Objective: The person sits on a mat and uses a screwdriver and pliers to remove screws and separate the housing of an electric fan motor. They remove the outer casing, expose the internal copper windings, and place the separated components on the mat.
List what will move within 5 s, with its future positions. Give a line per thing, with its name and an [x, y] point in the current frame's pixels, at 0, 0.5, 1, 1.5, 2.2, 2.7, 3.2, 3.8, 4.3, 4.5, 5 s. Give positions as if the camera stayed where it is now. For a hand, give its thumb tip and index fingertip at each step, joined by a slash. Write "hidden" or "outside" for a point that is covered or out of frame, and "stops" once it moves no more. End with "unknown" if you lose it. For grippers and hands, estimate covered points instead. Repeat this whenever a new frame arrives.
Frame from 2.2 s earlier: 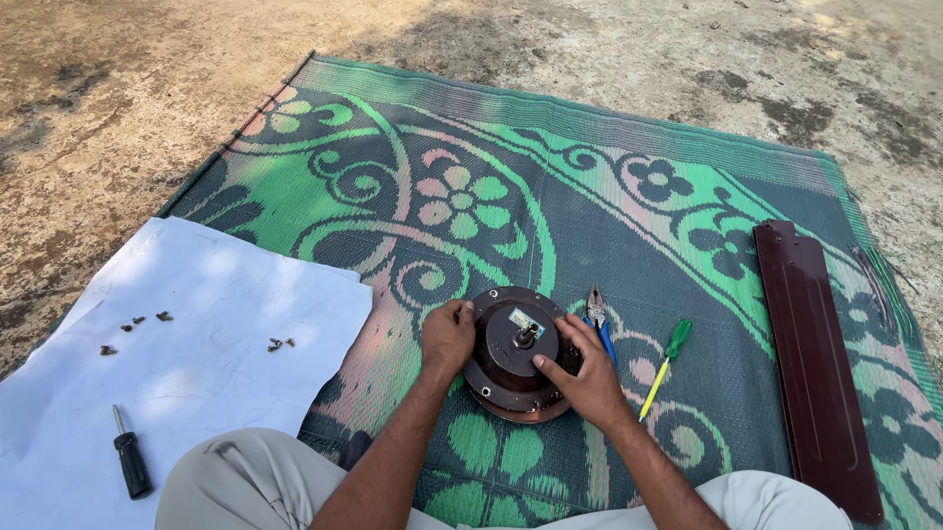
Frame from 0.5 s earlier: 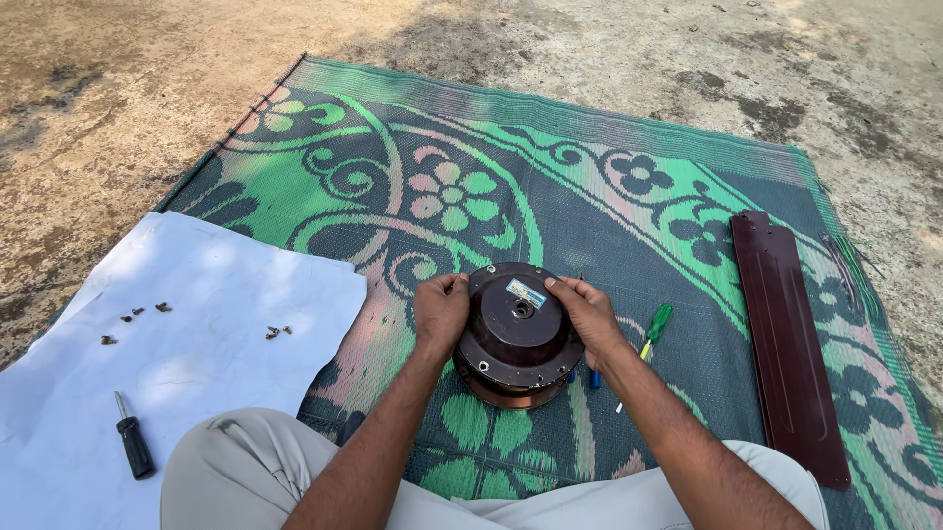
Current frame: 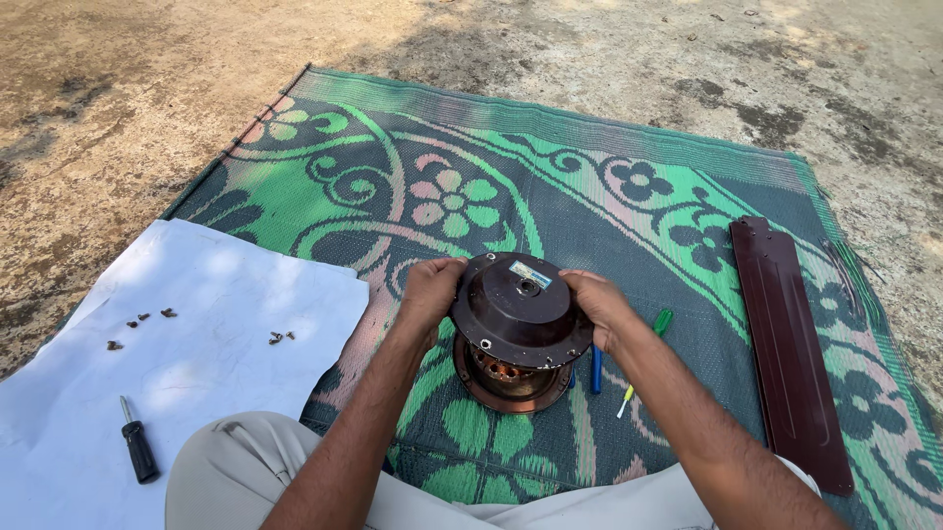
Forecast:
dark motor cover with pink inner ring: [522, 306] [511, 290] [480, 265] [450, 260] [432, 272] [432, 267] stops
copper-wound stator with shaft: [508, 368] [508, 368] [508, 368] [508, 368] [508, 368] [508, 368] [514, 351] [516, 346] stops
brown motor housing dish: [513, 383] [513, 383] [513, 383] [513, 383] [513, 383] [513, 383] [513, 383] [513, 383] [513, 383] [515, 353] [513, 350]
blue-handled pliers: [597, 365] [597, 365] [597, 365] [597, 365] [597, 365] [597, 365] [580, 312] [620, 319] [661, 342] stops
green and yellow screwdriver: [650, 349] [650, 349] [650, 349] [650, 349] [650, 349] [650, 349] [650, 349] [655, 328] [703, 369] stops
left hand: [459, 260]/[471, 265] [438, 286]/[457, 270] [403, 261]/[409, 281] [381, 262]/[397, 278] [387, 280]/[395, 285] [429, 291]/[402, 267] [512, 365]/[513, 320] [508, 360]/[508, 317] [505, 355]/[509, 308] [503, 352]/[505, 305] [493, 340]/[489, 294]
right hand: [560, 274]/[552, 277] [555, 290]/[535, 301] [540, 241]/[507, 296] [500, 237]/[497, 265] [492, 307]/[490, 313] [541, 305]/[533, 303] [573, 338]/[566, 323] [603, 349]/[606, 341] [605, 347]/[613, 333] [560, 331]/[563, 323] [538, 339]/[536, 315]

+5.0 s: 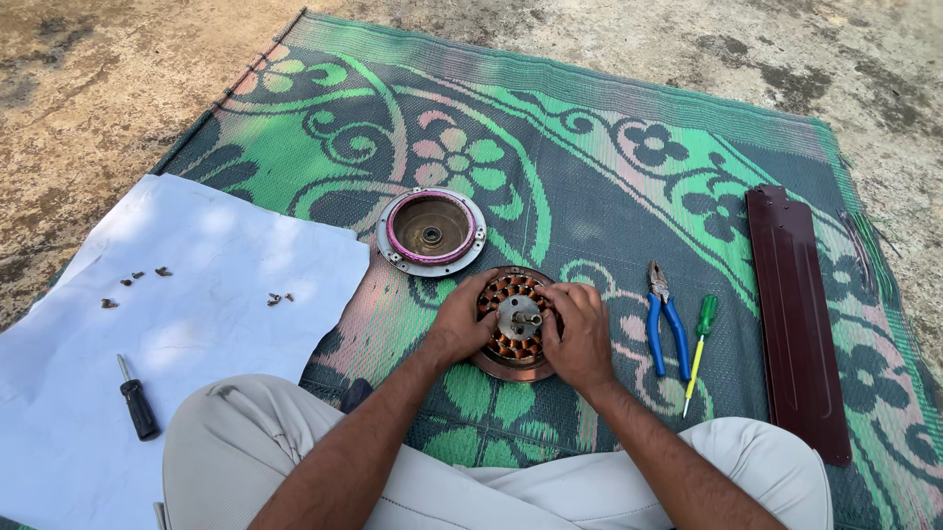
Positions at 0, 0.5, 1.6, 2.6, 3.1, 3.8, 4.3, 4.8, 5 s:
copper-wound stator with shaft: [517, 318] [516, 319] [522, 294] [509, 224] [514, 225] stops
brown motor housing dish: [516, 327] [515, 327] [511, 313] [532, 316] stops
left hand: [495, 316]/[493, 269] [473, 297]/[469, 270] [460, 284]/[467, 272] [485, 294]/[488, 278] stops
right hand: [542, 317]/[540, 292] [517, 322]/[521, 315] [525, 288]/[532, 296] [512, 213]/[518, 218] [517, 215]/[520, 216] [520, 219]/[528, 223] [521, 229]/[525, 225] stops

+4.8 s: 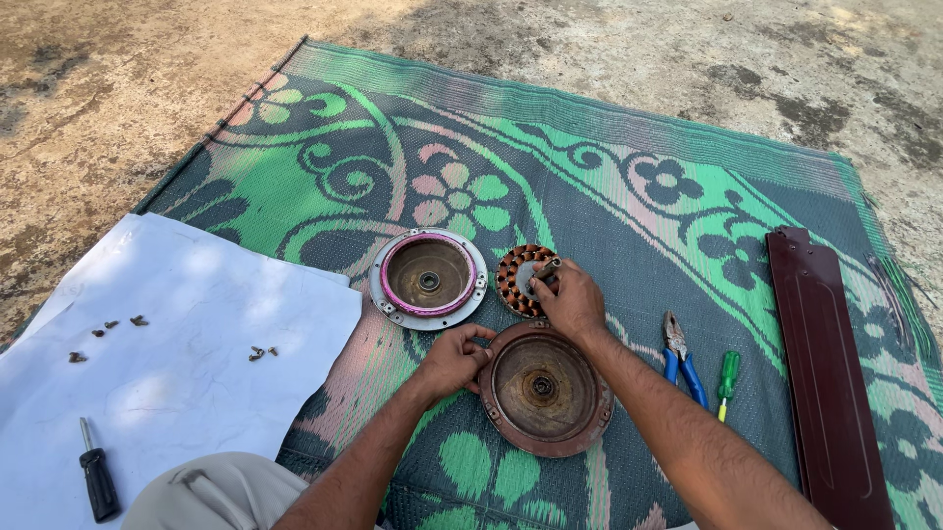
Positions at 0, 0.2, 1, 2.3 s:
brown motor housing dish: [544, 389] [544, 390] [543, 389] [628, 307]
left hand: [491, 353]/[494, 339] [492, 353]/[495, 339] [494, 356]/[495, 346] [490, 333]/[482, 308]
right hand: [533, 285]/[537, 277] [533, 285]/[537, 277] [617, 335]/[621, 315] [686, 328]/[690, 320]

